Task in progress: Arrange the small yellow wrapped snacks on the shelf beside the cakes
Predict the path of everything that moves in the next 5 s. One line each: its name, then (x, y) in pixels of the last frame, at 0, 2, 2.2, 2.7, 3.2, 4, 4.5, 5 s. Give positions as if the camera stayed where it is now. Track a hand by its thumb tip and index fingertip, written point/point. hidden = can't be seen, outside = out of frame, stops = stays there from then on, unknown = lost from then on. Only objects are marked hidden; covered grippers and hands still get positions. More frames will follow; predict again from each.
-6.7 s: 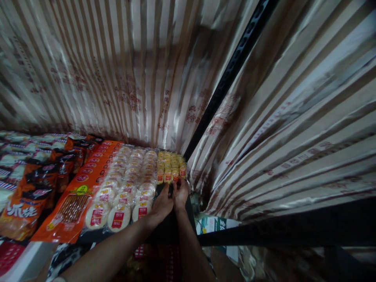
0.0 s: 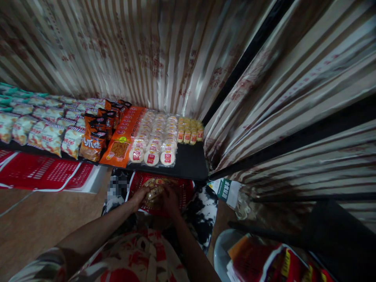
small yellow wrapped snack: hidden (161, 191) (166, 191) (179, 183) (187, 170) (196, 159) (200, 151) (204, 146)
left hand: (151, 190)/(152, 192) (156, 180)/(160, 192) (163, 186)/(166, 190) (180, 189)/(181, 186) (189, 176)/(187, 175) (191, 167)/(195, 166) (199, 157)/(202, 156) (200, 151)/(197, 142)
right hand: (164, 193)/(162, 186) (168, 191)/(169, 191) (173, 188)/(173, 188) (180, 175)/(181, 168) (189, 172)/(189, 168) (195, 163)/(197, 159) (199, 155)/(203, 151) (202, 149)/(209, 145)

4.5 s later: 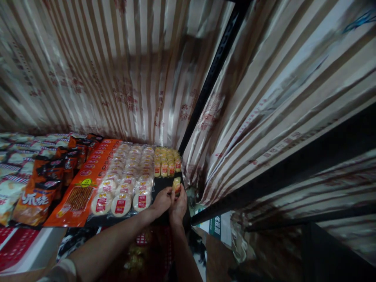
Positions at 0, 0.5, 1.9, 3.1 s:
small yellow wrapped snack: (176, 186) (180, 179) (178, 169) (178, 169)
left hand: (176, 195)/(179, 191) (177, 185)/(174, 174) (175, 181)/(172, 172) (175, 185)/(172, 178)
right hand: (175, 191)/(180, 184) (178, 183)/(185, 177) (177, 179)/(178, 171) (178, 184)/(177, 176)

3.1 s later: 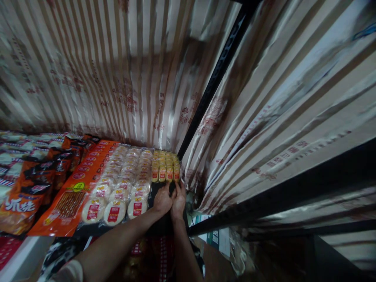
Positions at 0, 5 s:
right hand: (176, 190)/(175, 181) (129, 264)/(128, 261)

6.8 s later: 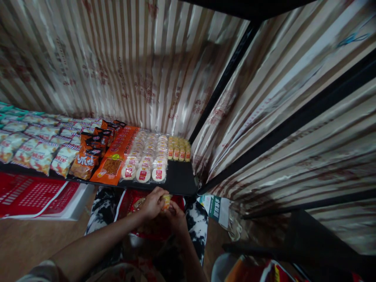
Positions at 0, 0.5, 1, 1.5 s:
small yellow wrapped snack: (166, 201) (175, 190) (178, 176) (176, 167)
left hand: (163, 200)/(169, 196) (168, 194)/(174, 187) (176, 183)/(176, 177) (178, 174)/(175, 169)
right hand: (165, 210)/(164, 201) (175, 194)/(175, 189) (178, 178)/(179, 175) (177, 169)/(177, 166)

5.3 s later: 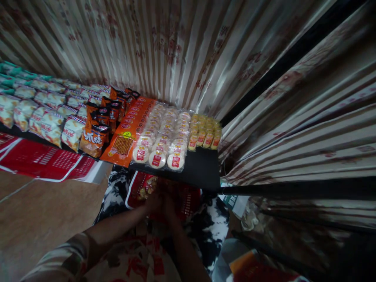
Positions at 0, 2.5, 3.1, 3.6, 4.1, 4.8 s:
small yellow wrapped snack: hidden hidden (164, 193) (167, 197) (174, 204) (181, 201)

